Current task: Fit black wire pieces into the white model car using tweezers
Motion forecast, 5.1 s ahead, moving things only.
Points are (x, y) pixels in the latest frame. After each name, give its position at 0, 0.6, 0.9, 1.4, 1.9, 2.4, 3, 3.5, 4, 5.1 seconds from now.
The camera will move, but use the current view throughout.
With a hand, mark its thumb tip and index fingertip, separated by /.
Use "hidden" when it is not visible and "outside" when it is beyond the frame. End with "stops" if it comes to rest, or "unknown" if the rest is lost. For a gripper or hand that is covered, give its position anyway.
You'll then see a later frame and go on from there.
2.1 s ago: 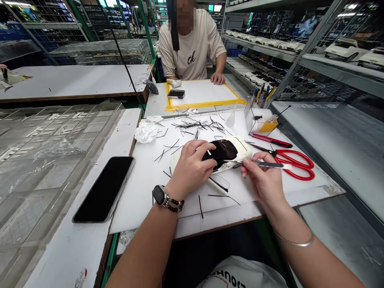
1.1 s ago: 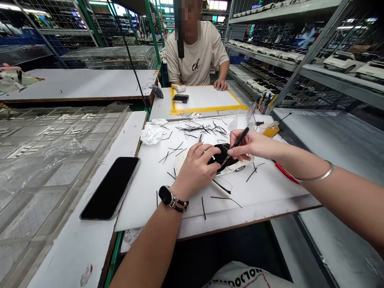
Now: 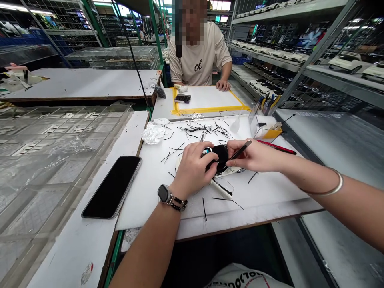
black tweezers: (238, 153) (234, 154) (234, 153) (234, 152) (236, 153) (237, 154) (261, 144) (299, 123) (360, 173) (302, 186)
thin black applicator stick: (288, 119) (288, 119) (288, 119) (288, 119) (288, 119) (288, 119) (288, 119) (287, 118) (317, 149) (258, 165)
left hand: (215, 162)/(218, 160) (215, 162)/(217, 161) (215, 162)/(218, 162) (215, 162)/(218, 162) (214, 161)/(217, 162) (214, 161)/(218, 162) (214, 161)/(217, 161) (210, 157)/(214, 158) (207, 155)/(211, 154) (211, 157)/(212, 153)
right hand: (227, 165)/(233, 161) (227, 165)/(231, 161) (226, 165)/(230, 161) (226, 165)/(231, 160) (226, 166)/(232, 160) (226, 166)/(233, 162) (248, 152)/(253, 148) (287, 121)/(289, 115) (323, 147)/(342, 134) (271, 165)/(286, 160)

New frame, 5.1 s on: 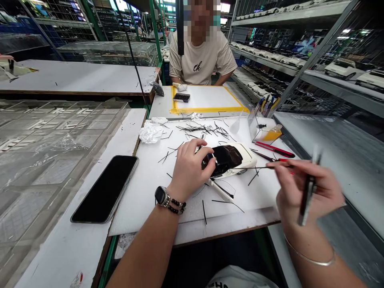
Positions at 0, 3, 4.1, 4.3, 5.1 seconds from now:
white model car: (221, 160) (227, 165) (218, 168) (196, 181) (207, 161)
black tweezers: (308, 190) hidden (247, 174) (248, 172) (255, 162)
left hand: (212, 158)/(213, 154) (222, 182)/(205, 142) (195, 164)/(177, 142) (191, 156)/(173, 144) (186, 183)/(183, 138)

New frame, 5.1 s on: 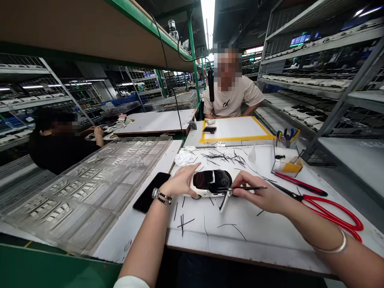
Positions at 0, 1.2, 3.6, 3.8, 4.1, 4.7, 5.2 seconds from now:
white model car: (217, 183) (218, 179) (212, 178) (217, 180) (217, 177) (216, 177) (215, 174)
black tweezers: (247, 188) (213, 163) hidden (237, 155) (236, 154) (237, 153) (241, 152)
left hand: (199, 198)/(201, 163) (201, 187)/(198, 162) (211, 184)/(209, 185) (209, 183)/(209, 184) (206, 180)/(208, 182) stops
right hand: (235, 189)/(236, 189) (205, 167)/(213, 168) unknown

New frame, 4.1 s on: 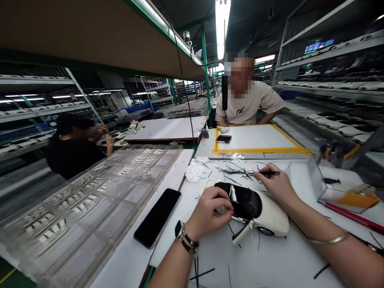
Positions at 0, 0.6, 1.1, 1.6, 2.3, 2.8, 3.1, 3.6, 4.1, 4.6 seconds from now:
black tweezers: (265, 173) (267, 171) (271, 169) (271, 170) (269, 173) (267, 177) (266, 177) (279, 171) (271, 171) (263, 186)
black wire piece: hidden hidden hidden hidden hidden hidden hidden hidden (254, 172) (233, 191)
right hand: (254, 173)/(262, 175) (260, 170)/(266, 172) (263, 170)/(269, 171) (265, 170)/(270, 170) (263, 172)/(269, 173) (262, 178)/(265, 179) (261, 178)/(265, 179) (264, 170)/(271, 174) (261, 173)/(269, 175) (253, 184)/(263, 189)

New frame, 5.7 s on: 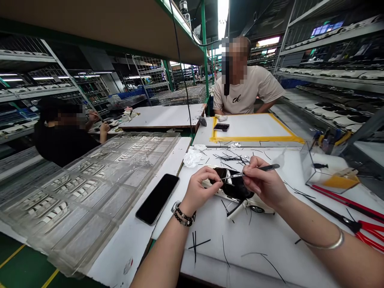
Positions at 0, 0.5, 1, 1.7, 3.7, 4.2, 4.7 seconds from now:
black tweezers: (257, 170) (255, 170) (258, 175) (259, 173) hidden (310, 230) (310, 230)
red-handled scissors: (363, 230) (363, 230) (363, 230) (363, 230) hidden hidden (316, 209)
black wire piece: (227, 178) (225, 179) (225, 180) (225, 180) (223, 188) (223, 186) (223, 185)
left hand: (222, 183)/(222, 184) (222, 183)/(220, 185) (222, 183)/(219, 185) (221, 184)/(220, 179) (226, 189)/(222, 189) (225, 185)/(219, 187) (223, 181)/(220, 182)
right hand: (244, 169)/(254, 171) (243, 170)/(252, 172) (247, 179)/(253, 176) (246, 176)/(256, 176) unknown

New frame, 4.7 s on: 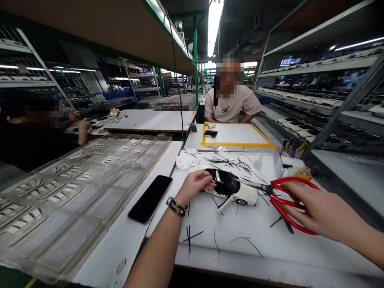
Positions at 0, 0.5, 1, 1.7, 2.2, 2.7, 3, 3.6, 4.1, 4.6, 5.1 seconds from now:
red-handled scissors: (285, 198) (256, 193) (255, 194) (329, 229) (338, 231) stops
small translucent glue bottle: (258, 162) (258, 162) (258, 162) (258, 162) (259, 163) (263, 159) (241, 174) (234, 181) (234, 182) (235, 183) (250, 175)
black wire piece: (215, 182) (215, 183) (216, 184) (219, 190) (219, 191) (218, 185) stops
left hand: (215, 178)/(212, 180) (216, 180)/(213, 181) (217, 182)/(214, 182) (216, 187)/(211, 185) (213, 182)/(207, 183) (206, 169)/(205, 178) stops
right hand: (286, 204)/(282, 195) (255, 197)/(255, 193) (255, 198)/(254, 194) (332, 233)/(333, 224) (253, 164)/(261, 161) (261, 154)/(263, 156) (232, 170)/(238, 172) (225, 178)/(230, 180) (226, 179)/(230, 182) (227, 179)/(231, 181) (243, 169)/(247, 172)

